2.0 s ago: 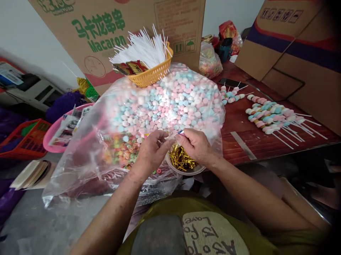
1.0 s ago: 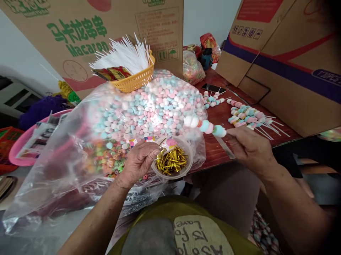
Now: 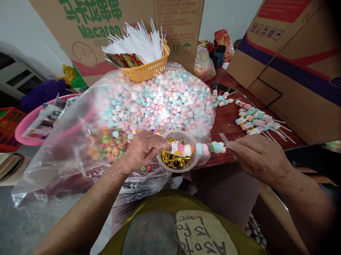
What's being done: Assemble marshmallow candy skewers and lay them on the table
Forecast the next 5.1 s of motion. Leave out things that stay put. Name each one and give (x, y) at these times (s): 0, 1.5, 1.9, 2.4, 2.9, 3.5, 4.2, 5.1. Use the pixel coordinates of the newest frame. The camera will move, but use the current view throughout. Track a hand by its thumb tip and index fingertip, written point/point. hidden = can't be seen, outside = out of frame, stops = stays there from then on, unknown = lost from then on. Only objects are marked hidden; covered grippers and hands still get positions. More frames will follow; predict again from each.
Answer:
pastel marshmallow skewer with green candy ring: (200, 149) (202, 143) (196, 148) (193, 155) (184, 153) (176, 145) (182, 150) (179, 152)
clear wrapper with colorful print: (160, 142) (163, 138) (166, 143) (166, 147) (163, 149) (163, 145) (161, 146) (152, 143)
left hand: (168, 147)/(169, 148) (167, 143)/(165, 148) (170, 147)/(166, 150) (170, 149)/(168, 148) (178, 163)/(173, 157) (162, 151)/(165, 142) (172, 161)/(170, 156) (185, 169)/(187, 144)
right hand: (235, 150)/(222, 148) (233, 155)/(227, 150) (234, 157)/(225, 155) (223, 157)/(217, 157) (217, 152)/(209, 156) (203, 145)/(199, 147) (214, 152)/(208, 155) (191, 155)/(189, 158)

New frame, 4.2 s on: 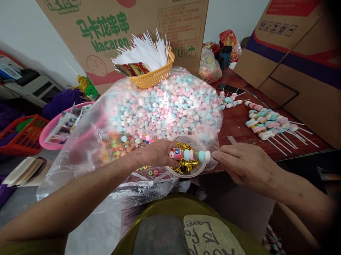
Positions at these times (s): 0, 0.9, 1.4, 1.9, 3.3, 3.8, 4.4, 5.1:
pastel marshmallow skewer with green candy ring: (189, 155) (186, 158) (181, 154) (184, 156) (184, 159) (183, 153) (183, 154) (183, 158)
clear wrapper with colorful print: (168, 151) (159, 147) (165, 155) (171, 155) (178, 159) (172, 152) (173, 153) (176, 158)
left hand: (179, 166)/(177, 161) (193, 175)/(194, 149) (175, 170)/(178, 166) (174, 163)/(169, 155) (186, 173)/(184, 163) (165, 161)/(160, 155) (166, 154)/(160, 150) (177, 171)/(172, 164)
right hand: (223, 158)/(216, 161) (199, 161)/(197, 163) (208, 153)/(202, 154) (212, 157)/(207, 161) (205, 159)/(201, 162) (209, 155)/(206, 159) (212, 157)/(208, 161) (209, 159)/(205, 162)

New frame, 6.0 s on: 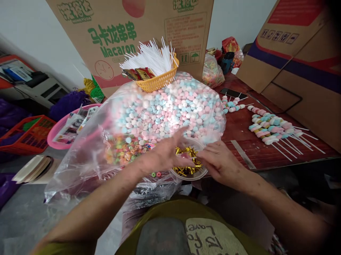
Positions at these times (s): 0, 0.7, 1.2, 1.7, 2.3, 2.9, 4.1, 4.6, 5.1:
pastel marshmallow skewer with green candy ring: (181, 158) (176, 158) (166, 182) (172, 187) (151, 174) (159, 175) (166, 178) (161, 164) (163, 152)
clear wrapper with colorful print: (180, 158) (176, 158) (166, 182) (172, 187) (151, 174) (159, 175) (166, 178) (161, 164) (163, 152)
gold twist tie: hidden hidden hidden hidden hidden (168, 156) (171, 161) (159, 149) hidden
left hand: (190, 166)/(190, 139) (185, 155)/(186, 163) (183, 171)/(177, 178) unknown
right hand: (200, 159)/(200, 165) (195, 145)/(192, 144) (182, 156)/(185, 164) (181, 189)/(181, 193) (179, 147)/(178, 152) (172, 157)/(168, 145) (174, 163)/(172, 156) (165, 154)/(169, 162) (140, 172)/(137, 175)

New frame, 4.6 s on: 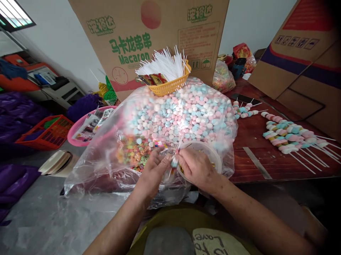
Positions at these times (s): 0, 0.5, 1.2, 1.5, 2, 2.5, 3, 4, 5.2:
pastel marshmallow skewer with green candy ring: (173, 166) (174, 154) (174, 144) (174, 148) (173, 156) (173, 170) (171, 176) (185, 177) (181, 177)
clear wrapper with colorful print: (173, 166) (174, 154) (174, 144) (174, 148) (173, 156) (173, 170) (171, 176) (185, 177) (181, 177)
gold twist tie: (172, 150) hidden hidden hidden (177, 133) hidden hidden hidden (187, 152)
right hand: (178, 156)/(181, 164) (152, 172)/(149, 175) (189, 132)/(190, 137) (196, 132)/(198, 135) (179, 135)/(184, 142) (211, 125)/(206, 127) (200, 154)/(187, 147) (199, 141)/(199, 132) (188, 157)/(194, 166)

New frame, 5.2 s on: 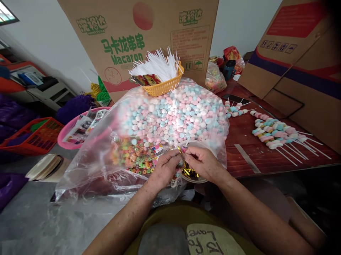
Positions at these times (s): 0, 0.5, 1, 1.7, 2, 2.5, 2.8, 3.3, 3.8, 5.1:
pastel marshmallow skewer with green candy ring: (176, 176) (176, 184) (175, 155) (153, 172) hidden hidden hidden hidden hidden hidden
clear wrapper with colorful print: (176, 176) (176, 184) (175, 155) (153, 172) hidden hidden hidden hidden hidden hidden
gold twist tie: (181, 151) (181, 165) (168, 147) (154, 162) hidden hidden hidden hidden hidden hidden
clear wrapper with colorful print: (160, 150) (160, 150) (160, 150) (160, 150) (160, 150) (159, 147) (158, 145) (157, 142) (195, 159) (185, 148)
left hand: (184, 157)/(186, 162) (184, 167)/(185, 169) (168, 151)/(165, 145) (145, 160)/(153, 160) (171, 172)/(165, 183) (189, 151)/(186, 144) (167, 162)/(169, 153) (161, 136)/(157, 143) (197, 165)/(191, 166) (182, 149)/(187, 151)
right hand: (182, 156)/(188, 164) (182, 167)/(182, 175) (178, 157)/(179, 164) (155, 161)/(160, 170) (171, 169)/(181, 174) unknown

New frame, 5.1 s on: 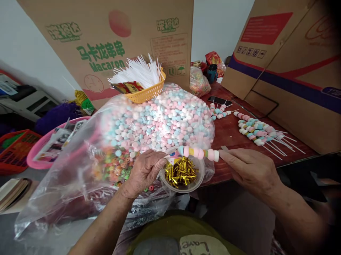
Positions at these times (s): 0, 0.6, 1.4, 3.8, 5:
clear wrapper with colorful print: (168, 158) (168, 164) (176, 165) hidden (175, 169)
pink marshmallow skewer with yellow candy rings: (198, 153) (200, 159) (195, 136) (208, 174) (208, 174)
left hand: (164, 160)/(170, 162) (165, 164)/(165, 175) (172, 170)/(175, 175) unknown
right hand: (232, 159)/(217, 156) (236, 162)/(222, 160) (201, 157)/(201, 161) (251, 181)/(235, 177) (246, 183)/(235, 179)

